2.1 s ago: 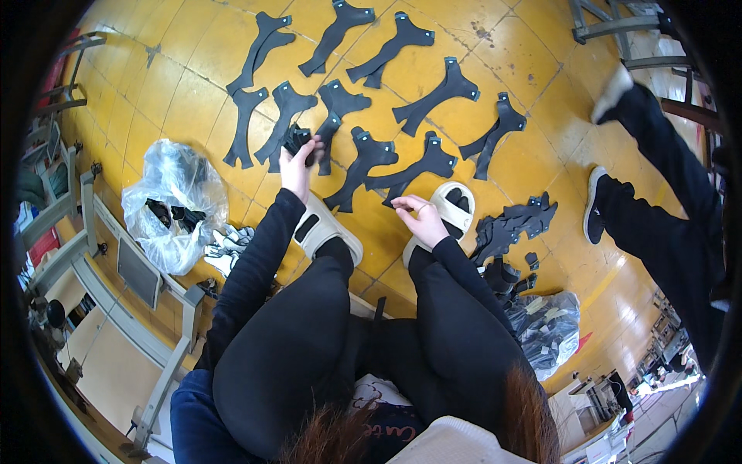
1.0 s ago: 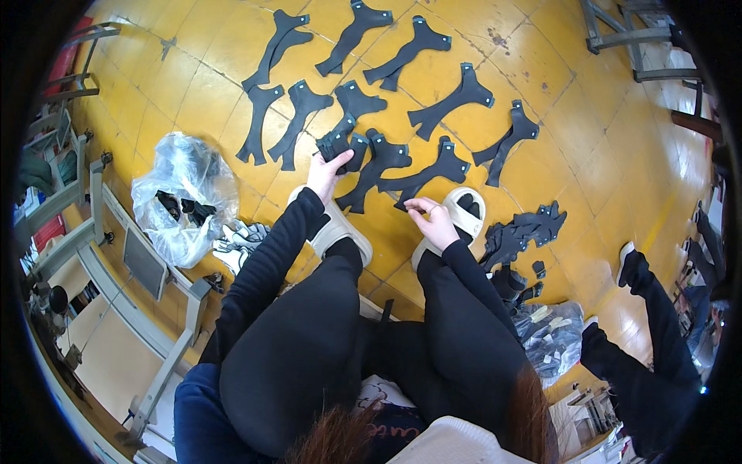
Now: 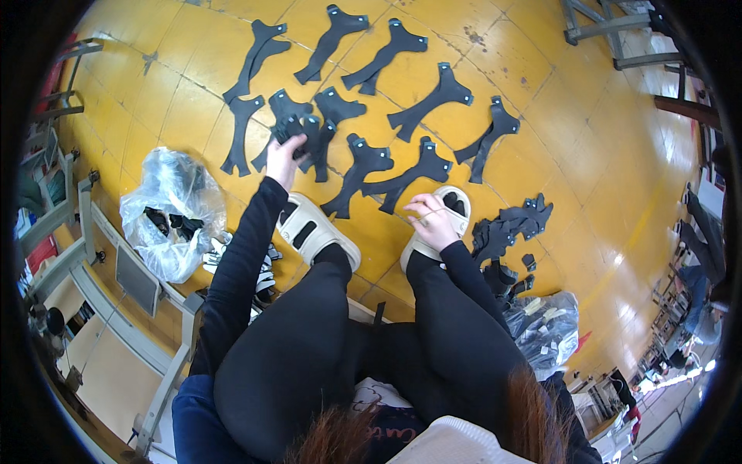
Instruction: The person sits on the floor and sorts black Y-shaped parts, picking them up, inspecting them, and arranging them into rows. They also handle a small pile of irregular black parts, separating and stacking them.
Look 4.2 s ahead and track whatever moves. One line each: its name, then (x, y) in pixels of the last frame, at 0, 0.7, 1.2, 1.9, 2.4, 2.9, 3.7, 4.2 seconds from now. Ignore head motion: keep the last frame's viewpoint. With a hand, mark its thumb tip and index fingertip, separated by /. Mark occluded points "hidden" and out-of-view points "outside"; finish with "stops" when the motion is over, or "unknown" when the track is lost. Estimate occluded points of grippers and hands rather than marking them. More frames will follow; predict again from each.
stack of small black fabric pieces: (293, 132) (357, 187) (363, 173) (351, 159) (352, 167) (280, 138) (255, 133) (263, 139)
small black fabric tab: hidden hidden (385, 175) (437, 99) stops
left hand: (301, 137)/(298, 129) (362, 195)/(363, 188) (374, 182)/(376, 174) (354, 161)/(361, 155) (370, 178)/(369, 168) (299, 137)/(294, 132) (268, 128)/(261, 122) (280, 136)/(274, 129)
right hand: (413, 217)/(409, 208) (401, 194)/(394, 178) (386, 172)/(387, 174) (416, 127)/(426, 104) (383, 159)/(386, 157) (433, 213)/(431, 206) (437, 220)/(433, 212) (437, 220)/(433, 212)

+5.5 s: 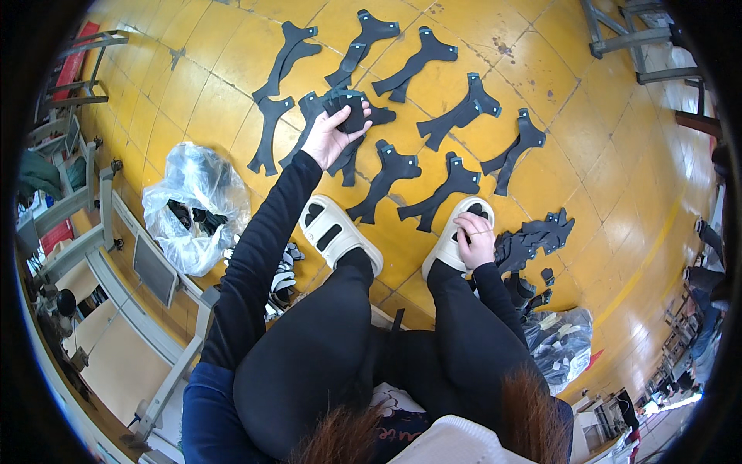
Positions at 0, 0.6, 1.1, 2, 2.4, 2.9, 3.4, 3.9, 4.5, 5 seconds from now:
stack of small black fabric pieces: (347, 110) (345, 120) (340, 133) (399, 184) (397, 190) (392, 172) (261, 81) (244, 96) (402, 200) (391, 207)
small black fabric tab: hidden hidden hidden (414, 197) (414, 195) (428, 176) (284, 70) stops
small black fabric tab: hidden hidden hidden hidden hidden hidden hidden hidden (425, 212) (508, 178)
left hand: (345, 107)/(355, 98) (341, 115)/(353, 111) (338, 129)/(349, 122) (405, 181)/(412, 178) (402, 179)/(410, 178) (407, 183)/(406, 168) (274, 78)/(270, 76) (254, 92)/(248, 92) (414, 209)/(418, 202) (395, 206)/(406, 203)
right hand: (461, 230)/(458, 222) (460, 230)/(458, 222) (461, 230)/(458, 222) (425, 187)/(430, 184) (427, 188)/(434, 189) (446, 177)/(447, 173) (441, 197)/(436, 191) (446, 202)/(440, 196) (425, 208)/(425, 203) (518, 183)/(518, 178)

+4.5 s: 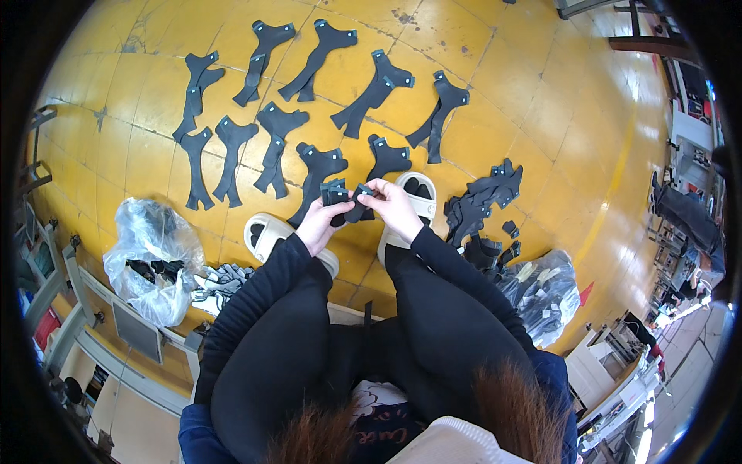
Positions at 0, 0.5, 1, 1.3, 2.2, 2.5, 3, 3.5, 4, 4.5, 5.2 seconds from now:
stack of small black fabric pieces: (335, 197) (329, 206) (351, 214) (347, 204) (261, 108) (305, 100) (284, 96) (274, 131) (245, 163) (213, 178) (274, 171)
small black fabric tab: (361, 202) (438, 145) (383, 179) (367, 184) (273, 82) (321, 79) (306, 76) stops
small black fabric tab: hidden hidden hidden hidden hidden hidden hidden (293, 128) (268, 152) stops
left hand: (349, 202)/(352, 194) (331, 204)/(342, 197) (352, 214)/(361, 205) (349, 207)/(356, 204) (267, 108)/(273, 98) (310, 105)/(317, 96) (290, 99)/(293, 95) (290, 138)/(286, 124) (260, 165)/(259, 157) (223, 177)/(223, 172) (267, 170)/(289, 161)
right hand: (360, 198)/(359, 193) (450, 147)/(449, 142) (395, 174)/(391, 168) (387, 179)/(380, 175) (403, 187)/(403, 185) stops

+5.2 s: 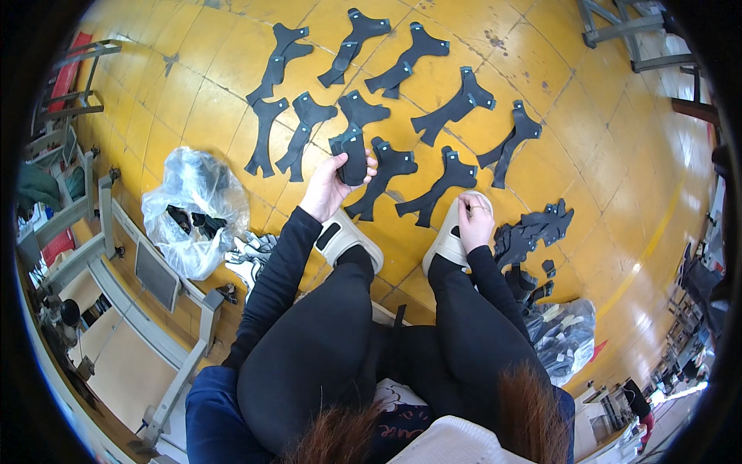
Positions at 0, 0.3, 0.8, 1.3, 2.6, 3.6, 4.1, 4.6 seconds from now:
stack of small black fabric pieces: (349, 157) (355, 165) (385, 191) (391, 202) (329, 151) (322, 156) (313, 153) (266, 143)
left hand: (343, 153)/(365, 151) (350, 162)/(366, 162) (393, 195)/(396, 191) (402, 206)/(401, 200) (349, 156)/(345, 149) (333, 155)/(332, 149) (319, 159)/(320, 156) (272, 149)/(268, 140)
right hand: (462, 202)/(463, 200) (461, 202)/(461, 200) (409, 217)/(408, 213) (416, 212)/(420, 214) (459, 212)/(460, 211) stops

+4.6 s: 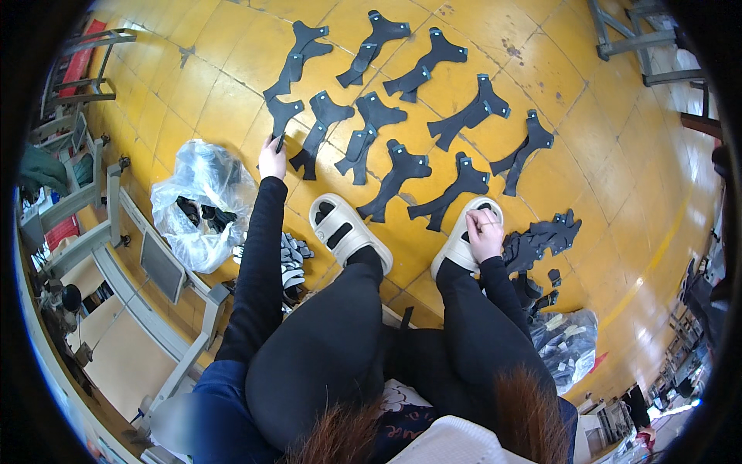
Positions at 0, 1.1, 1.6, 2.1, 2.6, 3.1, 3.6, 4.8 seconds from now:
stack of small black fabric pieces: (278, 139) (364, 166) (399, 185) (415, 207) (407, 197) (405, 198) (403, 200) (421, 194)
small black fabric tab: hidden hidden hidden hidden (432, 206) (497, 164) (517, 154) hidden
left hand: (284, 146)/(280, 137) (361, 161)/(376, 151) (389, 174)/(402, 171) (418, 204)/(423, 202) (420, 211)/(417, 197) (411, 199)/(415, 195) (409, 204)/(413, 199) (416, 196)/(428, 193)
right hand: (470, 217)/(471, 217) (468, 216)/(470, 216) (440, 201)/(440, 188) (433, 210)/(434, 207) (439, 206)/(440, 189) (497, 167)/(502, 153) (520, 157)/(534, 127) (514, 147)/(514, 139)

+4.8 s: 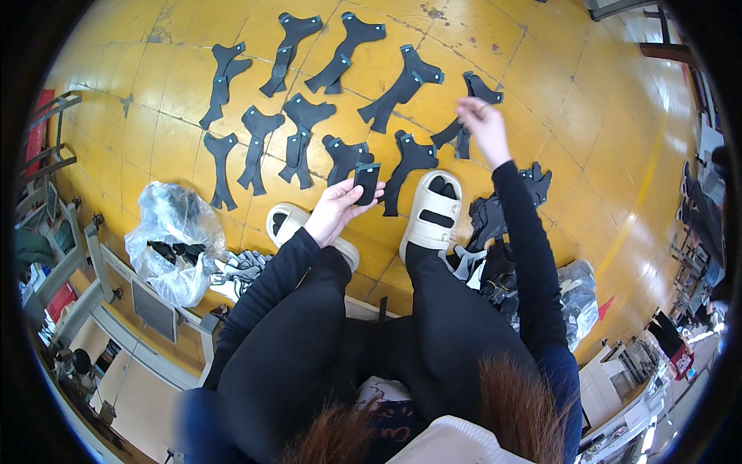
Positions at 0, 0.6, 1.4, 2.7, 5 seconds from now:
stack of small black fabric pieces: (366, 183) (368, 191) (374, 190) (246, 151) (346, 165)
left hand: (360, 187)/(374, 180) (366, 193)/(376, 188) (372, 193)/(380, 187) (241, 155)/(244, 150) (342, 179)/(346, 167)
right hand: (459, 111)/(458, 104) (387, 182)/(387, 179) (394, 191)/(396, 191) (392, 197)/(388, 190) (434, 162)/(433, 156)

